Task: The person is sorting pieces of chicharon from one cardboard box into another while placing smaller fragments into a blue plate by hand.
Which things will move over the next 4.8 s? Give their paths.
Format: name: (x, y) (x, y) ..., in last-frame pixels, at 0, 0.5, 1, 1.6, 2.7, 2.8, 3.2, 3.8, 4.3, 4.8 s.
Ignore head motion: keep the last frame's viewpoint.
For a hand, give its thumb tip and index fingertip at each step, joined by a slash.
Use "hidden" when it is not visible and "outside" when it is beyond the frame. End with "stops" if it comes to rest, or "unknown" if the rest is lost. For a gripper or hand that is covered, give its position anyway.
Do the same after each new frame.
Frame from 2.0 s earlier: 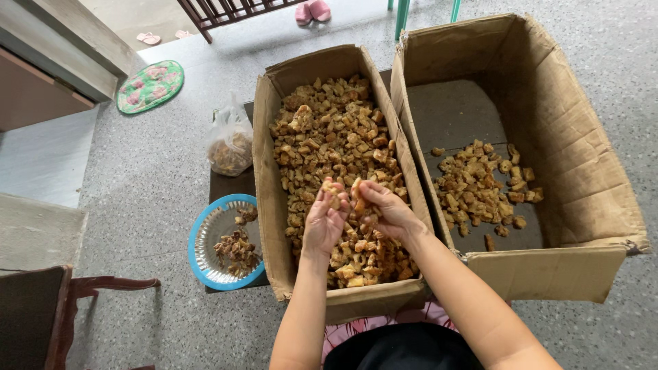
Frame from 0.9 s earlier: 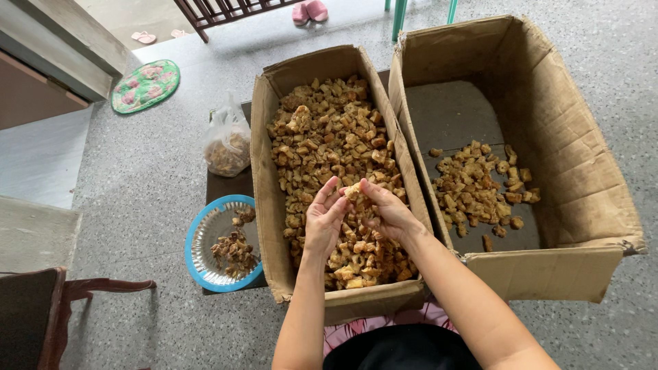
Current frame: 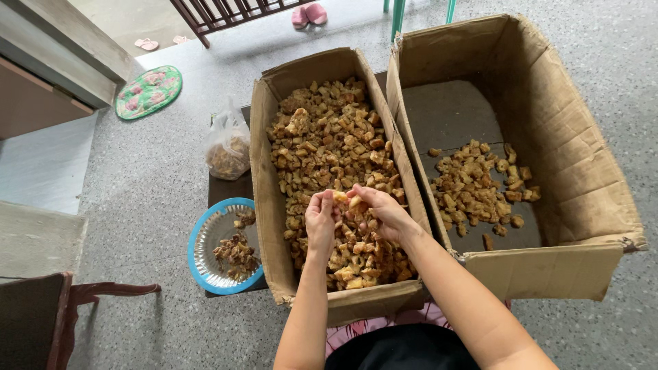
handful of golden chicharon pieces: (356, 205) (351, 202) (358, 198) (369, 200) hidden hidden hidden hidden hidden hidden
handful of golden chicharon pieces: hidden hidden hidden hidden hidden hidden (365, 193) (371, 201) (382, 189) (381, 195)
left hand: (327, 192)/(336, 194) (342, 197)/(340, 196) (303, 196)/(325, 202) (341, 183)/(344, 175) (384, 243)/(376, 210) (379, 235)/(371, 207) (358, 177)/(366, 173) (350, 181)/(352, 164) (378, 233)/(371, 202) (341, 208)/(341, 199)
right hand: (356, 184)/(349, 196) (349, 196)/(344, 199) (363, 183)/(355, 186) (371, 179)/(361, 184) (401, 156)/(392, 158) (390, 158)/(377, 161) (391, 168)/(363, 171) (394, 167)/(355, 171) (399, 164)/(377, 166) (398, 165)/(376, 168)

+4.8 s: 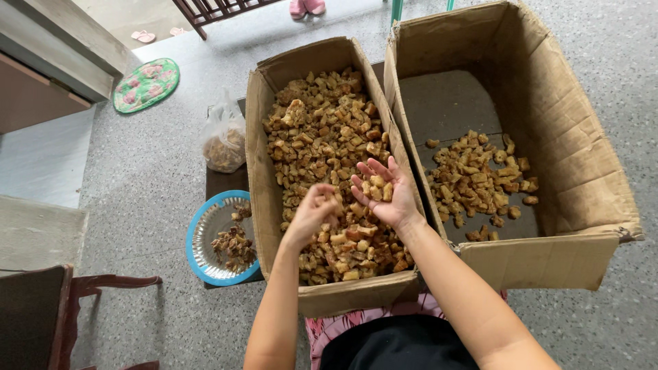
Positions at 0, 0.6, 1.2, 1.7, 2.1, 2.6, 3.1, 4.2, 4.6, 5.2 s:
left hand: (336, 201)/(337, 192) (344, 157)/(350, 154) (327, 174)/(328, 167) (350, 192)/(353, 181) (348, 189)/(354, 180) (342, 183)/(343, 178) (347, 185)/(346, 173) (394, 209)/(382, 160) (385, 233)/(372, 193) (345, 210)/(345, 202)
right hand: (392, 157)/(371, 161) (377, 166)/(353, 166) (379, 165)/(354, 165) (376, 168)/(354, 169) (377, 167)/(356, 168) (382, 166)/(359, 167) (382, 164)/(355, 166) (413, 155)/(414, 147) (382, 166)/(379, 159) (378, 162)/(375, 158)

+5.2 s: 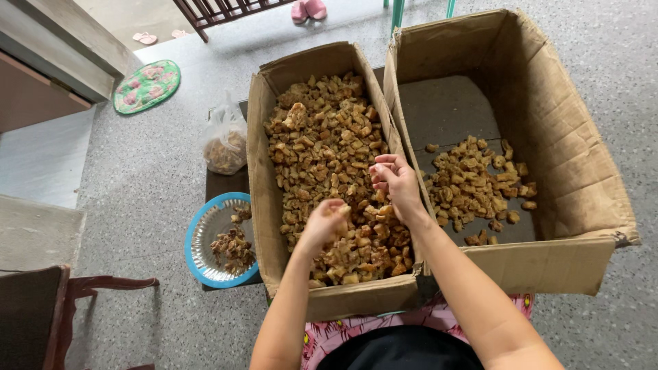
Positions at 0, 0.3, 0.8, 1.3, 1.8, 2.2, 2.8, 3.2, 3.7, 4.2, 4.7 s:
handful of golden chicharon pieces: (340, 214) (339, 196) (348, 204) (353, 191) (341, 194) (343, 195) (366, 196) (361, 191) (358, 194) (363, 193) (346, 198)
left hand: (346, 211)/(347, 203) (323, 168)/(344, 167) (332, 170)/(343, 161) (345, 194)/(349, 186) (323, 184)/(335, 185) (330, 188)/(339, 190) (354, 196)/(358, 166) (345, 188)/(336, 190) (334, 182)/(335, 177) (354, 199)/(345, 180) (338, 194)/(334, 174)
right hand: (381, 164)/(377, 160) (371, 172)/(347, 177) (366, 171)/(341, 175) (370, 171)/(349, 176) (356, 178)/(347, 186) (349, 185)/(345, 188) (378, 166)/(352, 170) (373, 169)/(348, 167) (370, 174)/(355, 169) (370, 177)/(359, 170) (352, 182)/(339, 184)

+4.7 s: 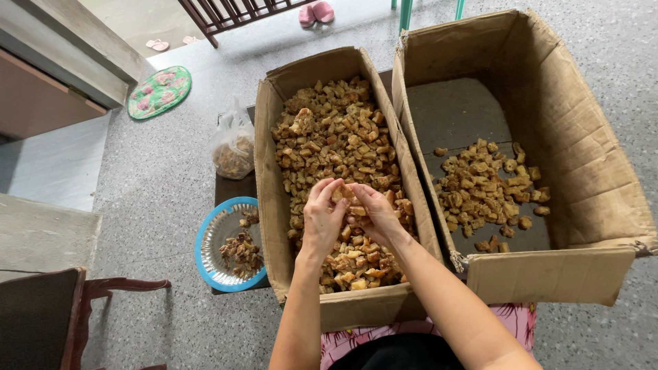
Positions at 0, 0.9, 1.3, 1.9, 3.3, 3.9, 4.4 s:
handful of golden chicharon pieces: (352, 203) (354, 209) (351, 211) (341, 213) (351, 215) (361, 213) (370, 212)
left hand: (343, 200)/(339, 179) (347, 192)/(348, 187) (331, 187)/(344, 194) (323, 190)/(332, 202) (321, 192)/(332, 184) (272, 183)/(280, 193) (363, 207)/(376, 193)
right hand: (357, 187)/(345, 189) (360, 184)/(346, 195) (349, 191)/(339, 198) (337, 211)/(332, 212) (345, 206)/(340, 211) (335, 226)/(337, 232) (388, 184)/(357, 184)

